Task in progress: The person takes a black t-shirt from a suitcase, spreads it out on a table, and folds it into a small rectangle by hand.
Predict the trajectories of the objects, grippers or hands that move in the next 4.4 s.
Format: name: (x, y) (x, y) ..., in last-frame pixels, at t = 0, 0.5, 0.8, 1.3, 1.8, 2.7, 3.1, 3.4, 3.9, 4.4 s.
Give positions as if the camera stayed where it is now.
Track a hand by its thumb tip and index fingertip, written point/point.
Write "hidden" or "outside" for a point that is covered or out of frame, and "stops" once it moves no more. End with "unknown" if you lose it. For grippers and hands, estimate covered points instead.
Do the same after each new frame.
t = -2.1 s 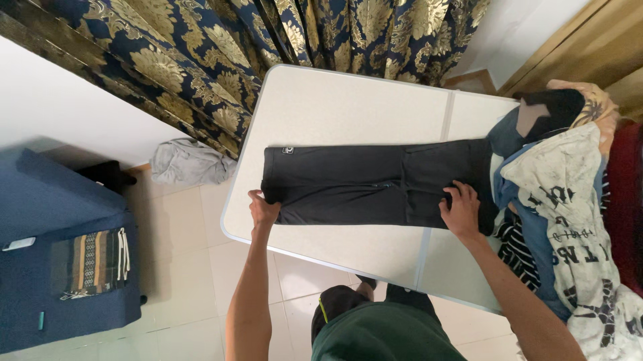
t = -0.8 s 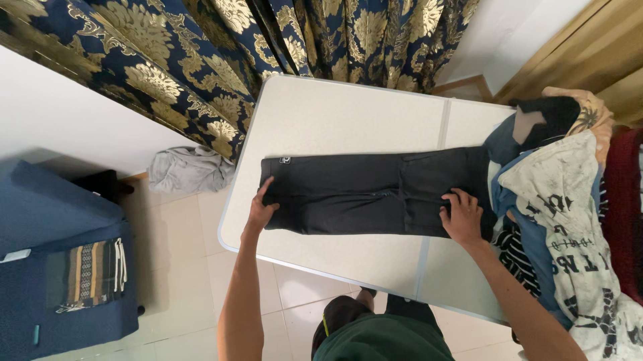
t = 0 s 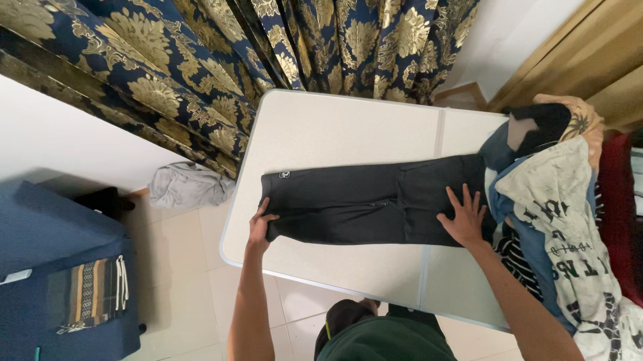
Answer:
black t-shirt: (378, 203) (364, 203) (382, 208) (406, 211) (404, 204) (416, 206) (413, 207) (414, 207) (413, 212) (414, 218)
left hand: (276, 219)/(270, 199) (276, 195)/(266, 167) (342, 199)/(344, 158) (435, 212)/(424, 172) (451, 227)/(445, 187) (374, 245)/(379, 229) (360, 242)/(362, 236) (358, 243)/(360, 240) (357, 253)/(361, 247) (382, 247)/(379, 222)
right hand: (438, 217)/(447, 187) (414, 229)/(427, 196) (424, 233)/(432, 205) (471, 233)/(464, 213) (460, 236)/(453, 212) (473, 246)/(475, 221) (459, 253)/(456, 244) (466, 256)/(463, 248) (463, 264)/(463, 256) (408, 248)/(408, 236)

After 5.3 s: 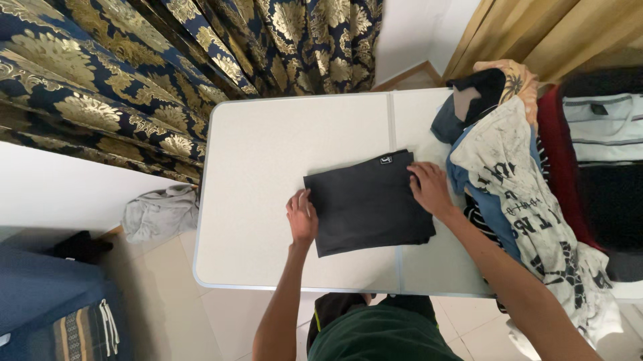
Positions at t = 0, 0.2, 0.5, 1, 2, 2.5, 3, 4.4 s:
left hand: (310, 206)/(308, 191) (306, 185)/(305, 169) (309, 188)/(310, 183) (318, 184)/(311, 173) (336, 192)/(319, 167) (367, 225)/(362, 202) (335, 199)/(317, 173) (335, 250)/(328, 240)
right hand: (413, 180)/(410, 169) (405, 163)/(402, 148) (404, 162)/(404, 157) (392, 162)/(395, 150) (396, 197)/(408, 174) (384, 211)/(382, 189) (384, 221)/(388, 197) (402, 236)/(403, 220)

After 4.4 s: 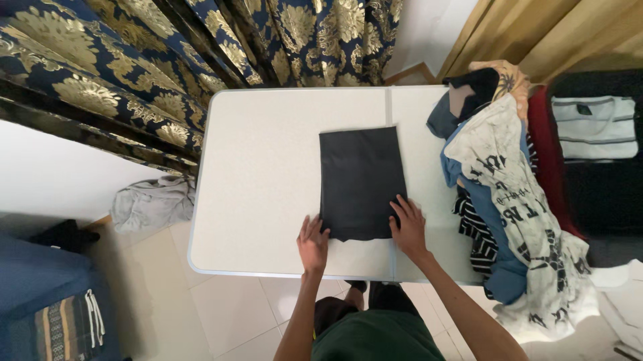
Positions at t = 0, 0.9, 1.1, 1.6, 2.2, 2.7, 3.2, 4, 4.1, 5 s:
black t-shirt: (362, 183) (355, 179) (354, 179) (354, 177) (353, 183) (354, 187) (356, 205) (360, 201) stops
left hand: (327, 231)/(321, 222) (315, 220)/(312, 221) (321, 220)/(311, 221) (320, 221)/(310, 215) (315, 231)/(318, 216) (314, 223)/(314, 210) (316, 237)/(311, 225) (321, 193)/(321, 190) (320, 190)/(320, 190) (318, 180)/(314, 185)
right hand: (392, 219)/(393, 204) (398, 212)/(407, 203) (392, 207)/(401, 205) (397, 211)/(399, 195) (400, 222)/(388, 206) (402, 216)/(394, 202) (403, 220)/(406, 213) (399, 188)/(398, 185) (400, 183)/(397, 182) (393, 175)/(399, 171)

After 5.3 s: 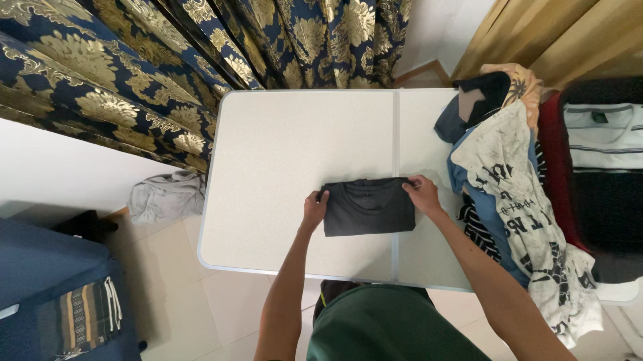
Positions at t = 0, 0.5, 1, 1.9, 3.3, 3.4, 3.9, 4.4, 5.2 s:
black t-shirt: (368, 207) (370, 205) (365, 206) (365, 206) (365, 206) (365, 206) (365, 206) (362, 204) (387, 221)
left hand: (327, 191)/(324, 196) (325, 191)/(317, 188) (366, 233)/(364, 211) (364, 225)/(336, 191) (361, 225)/(343, 206) (349, 228)/(328, 209) (341, 237)/(320, 224) (337, 234)/(320, 224) (367, 240)/(347, 231)
right hand: (402, 184)/(409, 179) (406, 183)/(413, 175) (380, 227)/(384, 205) (373, 224)/(400, 188) (375, 227)/(389, 202) (378, 228)/(394, 201) (383, 228)/(405, 205) (389, 226)/(403, 208) (427, 214)/(431, 219)

